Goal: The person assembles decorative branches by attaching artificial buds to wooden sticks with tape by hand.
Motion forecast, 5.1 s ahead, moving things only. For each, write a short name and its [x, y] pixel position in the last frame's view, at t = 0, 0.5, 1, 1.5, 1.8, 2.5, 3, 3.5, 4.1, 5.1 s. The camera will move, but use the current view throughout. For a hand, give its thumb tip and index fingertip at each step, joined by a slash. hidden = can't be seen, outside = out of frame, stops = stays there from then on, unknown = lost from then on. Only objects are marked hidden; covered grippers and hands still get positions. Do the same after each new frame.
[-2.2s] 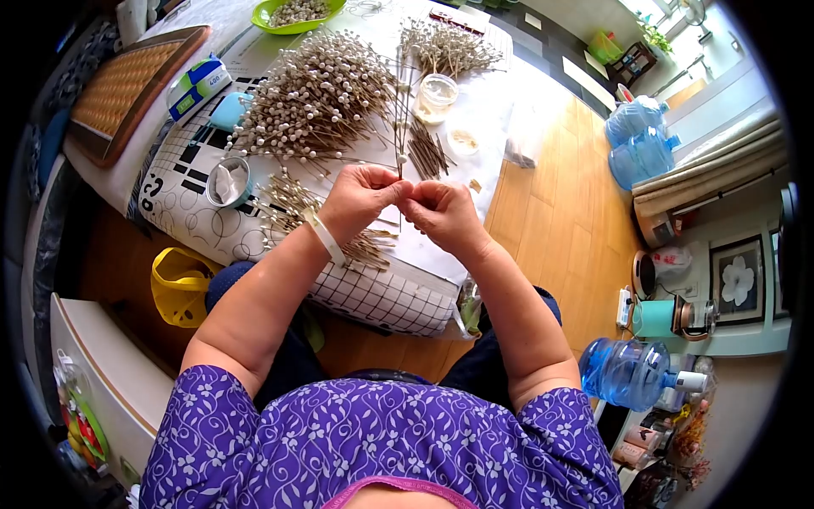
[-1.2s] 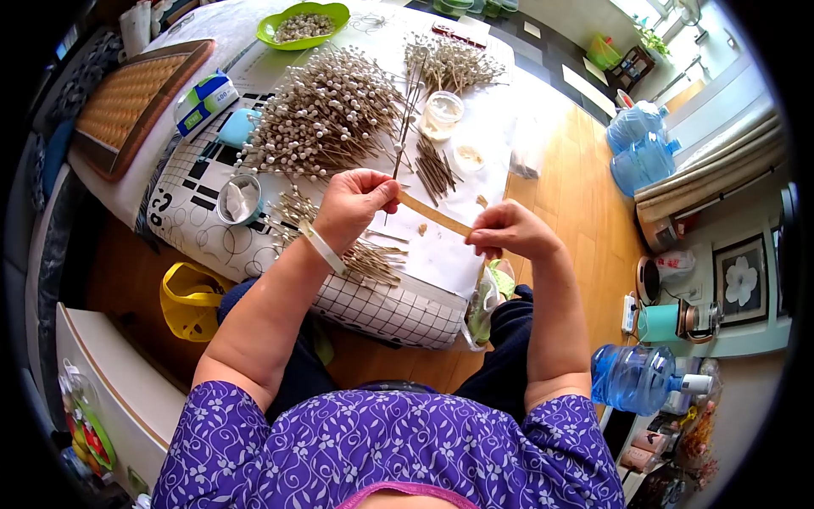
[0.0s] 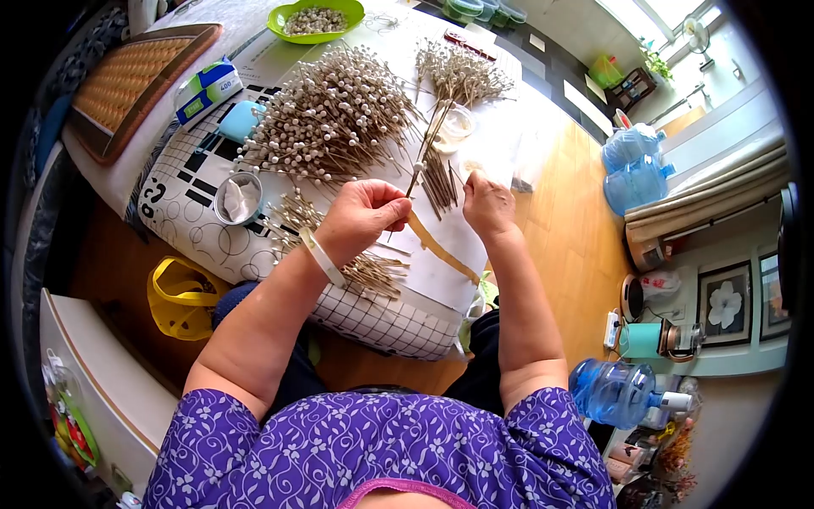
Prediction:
branch with white buds: [429, 143] [531, 237] [497, 189] [552, 309] [550, 346] [548, 335] [547, 332] [547, 332] [544, 342] [547, 341]
thin stem with round white buds: hidden hidden hidden [369, 219] [383, 241] [343, 224] stops
left hand: [409, 203]/[409, 208] [462, 302]/[465, 300] [444, 276]/[447, 274] [466, 351]/[466, 344] [469, 370]/[467, 364] [464, 366]/[465, 360] [464, 360]/[465, 354] [463, 360]/[464, 354] [460, 367]/[462, 359] [459, 365]/[461, 356]
right hand: [470, 187]/[471, 189] [421, 186]/[421, 184] [366, 157]/[376, 154] [450, 255]/[462, 259] [446, 273]/[454, 273] [392, 241]/[396, 241] [368, 259]/[376, 255] [367, 250]/[372, 250] [342, 267]/[348, 264] [346, 246]/[352, 252]

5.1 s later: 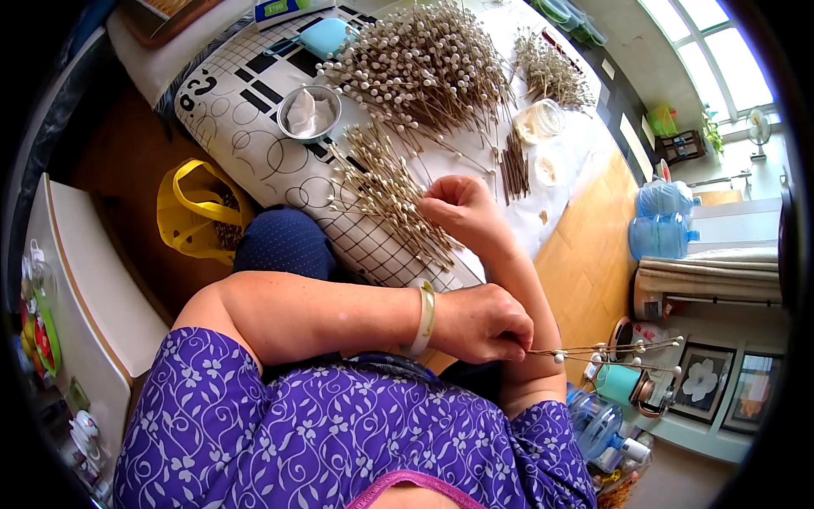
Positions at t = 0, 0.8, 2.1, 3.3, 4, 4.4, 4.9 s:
branch with white buds: [604, 354] [582, 365] [587, 281] [591, 215] [573, 153] [594, 193] [606, 259]
tan tape strip: hidden hidden [515, 310] [523, 291] [531, 266] [538, 263] [531, 274]
thin stem with round white buds: [495, 168] [495, 168] [560, 188] [579, 170] [544, 132] [547, 130] [593, 161]
thin stem with slender buds: [401, 172] [512, 191] [568, 192] [589, 176] [566, 144] [569, 144] [603, 190]
left hand: [516, 357]/[519, 349] [506, 359]/[510, 352] [516, 289]/[518, 283] [514, 254]/[519, 250] [511, 211]/[514, 206] [517, 208]/[519, 203] [518, 237]/[528, 235]
right hand: [427, 200]/[429, 209] [515, 238]/[514, 243] [535, 245]/[535, 248] [537, 228]/[537, 228] [531, 185]/[534, 187] [542, 180]/[540, 179] [586, 159]/[583, 154]

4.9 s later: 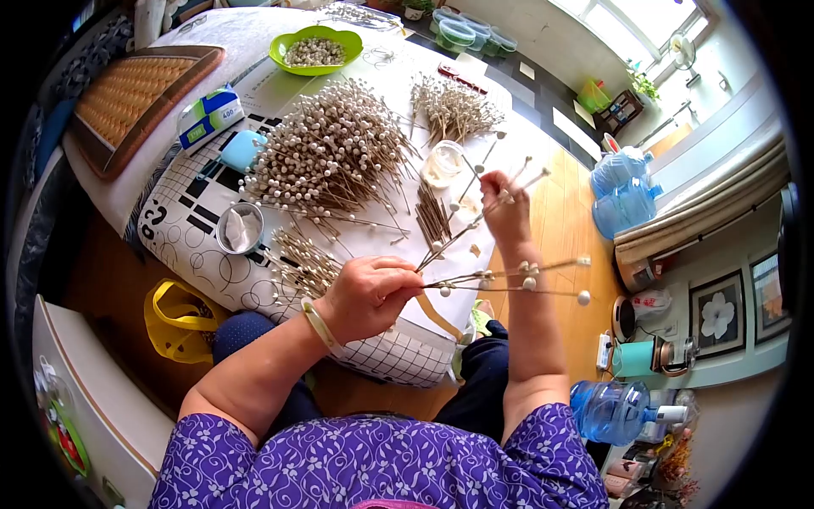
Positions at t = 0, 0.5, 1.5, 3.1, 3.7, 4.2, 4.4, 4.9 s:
branch with white buds: [509, 277] [521, 310] [522, 316] [502, 266] [485, 219] [485, 218] [486, 217] [458, 212]
thin stem with round white buds: [463, 196] [481, 238] [485, 243] [454, 212] [425, 199] stops
thin stem with slender buds: [483, 216] [500, 249] [502, 255] [471, 223] [444, 196] [441, 193] stops
small glue toothpick: hidden [448, 204] [441, 206] [462, 170] [448, 263] stops
left hand: [416, 289]/[421, 285] [430, 314]/[432, 310] [432, 318]/[432, 318] [422, 296]/[422, 292] [416, 278]/[417, 269] stops
right hand: [486, 184]/[483, 181] [451, 207]/[453, 210] [446, 213]/[449, 216] [491, 179]/[495, 180] [459, 269]/[463, 271] stops

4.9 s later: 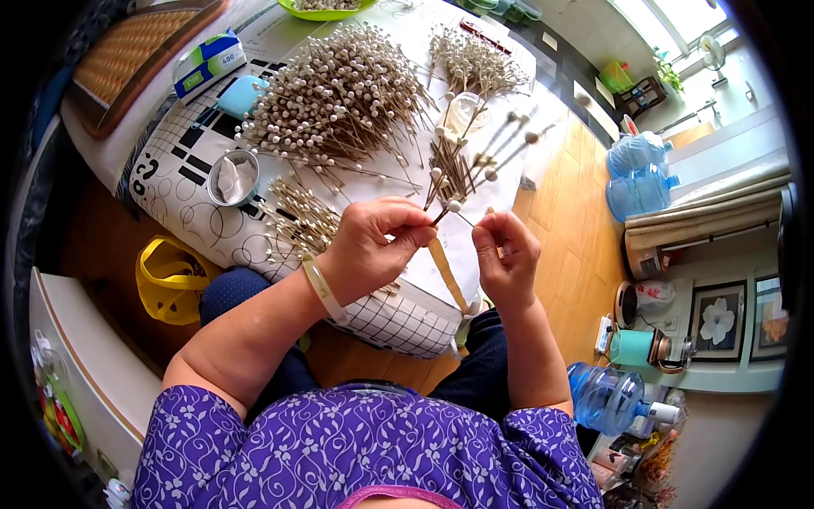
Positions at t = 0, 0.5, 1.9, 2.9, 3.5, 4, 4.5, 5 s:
branch with white buds: [483, 168] [484, 166] [505, 167] [526, 234] [476, 171] [471, 175] stops
tan tape strip: [448, 274] [448, 274] [443, 277] [448, 297] [453, 282] [456, 285] [454, 285] [448, 287]
thin stem with round white buds: [439, 146] [440, 143] [437, 146] [498, 196] [521, 205] [493, 199] [488, 201] [482, 200]
thin stem with slender buds: [460, 144] [462, 141] [456, 147] [510, 190] [531, 200] [503, 194] [498, 194] [493, 194]
small glue toothpick: [466, 220] [451, 223] [505, 172] [490, 165] [490, 165] hidden hidden hidden
left hand: [430, 235]/[430, 229] [429, 237]/[431, 228] [424, 232]/[425, 226] [438, 266]/[440, 260] [433, 238]/[434, 236] [435, 237]/[437, 240] [436, 240]/[434, 242] [430, 237]/[431, 240]
right hand: [477, 230]/[482, 233] [456, 232]/[459, 234] [512, 178]/[514, 184] [477, 207]/[471, 209] [506, 209]/[500, 209] [471, 213]/[463, 214] [459, 215]/[452, 212] [451, 217]/[447, 210]

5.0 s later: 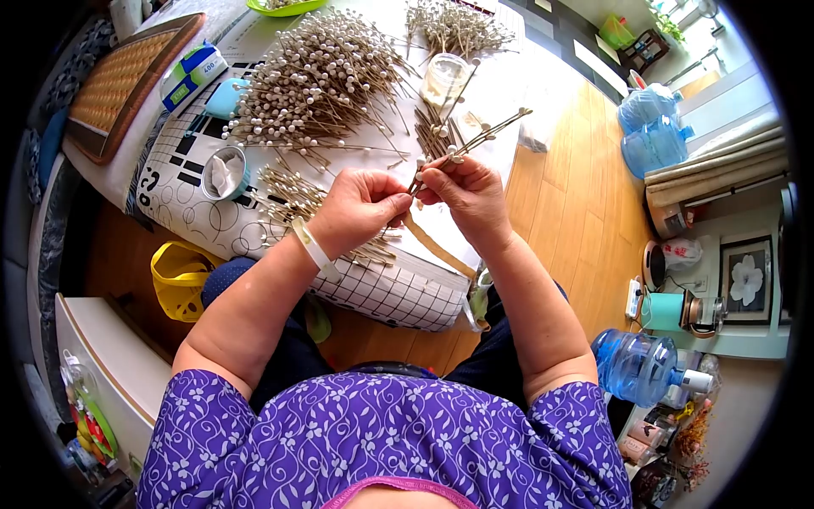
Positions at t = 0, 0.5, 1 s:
branch with white buds: [441, 125] [460, 132] [471, 133]
thin stem with round white buds: [460, 153] [455, 141] [466, 136]
left hand: [410, 199]/[413, 203] [410, 199]/[414, 201] [401, 194]/[406, 186]

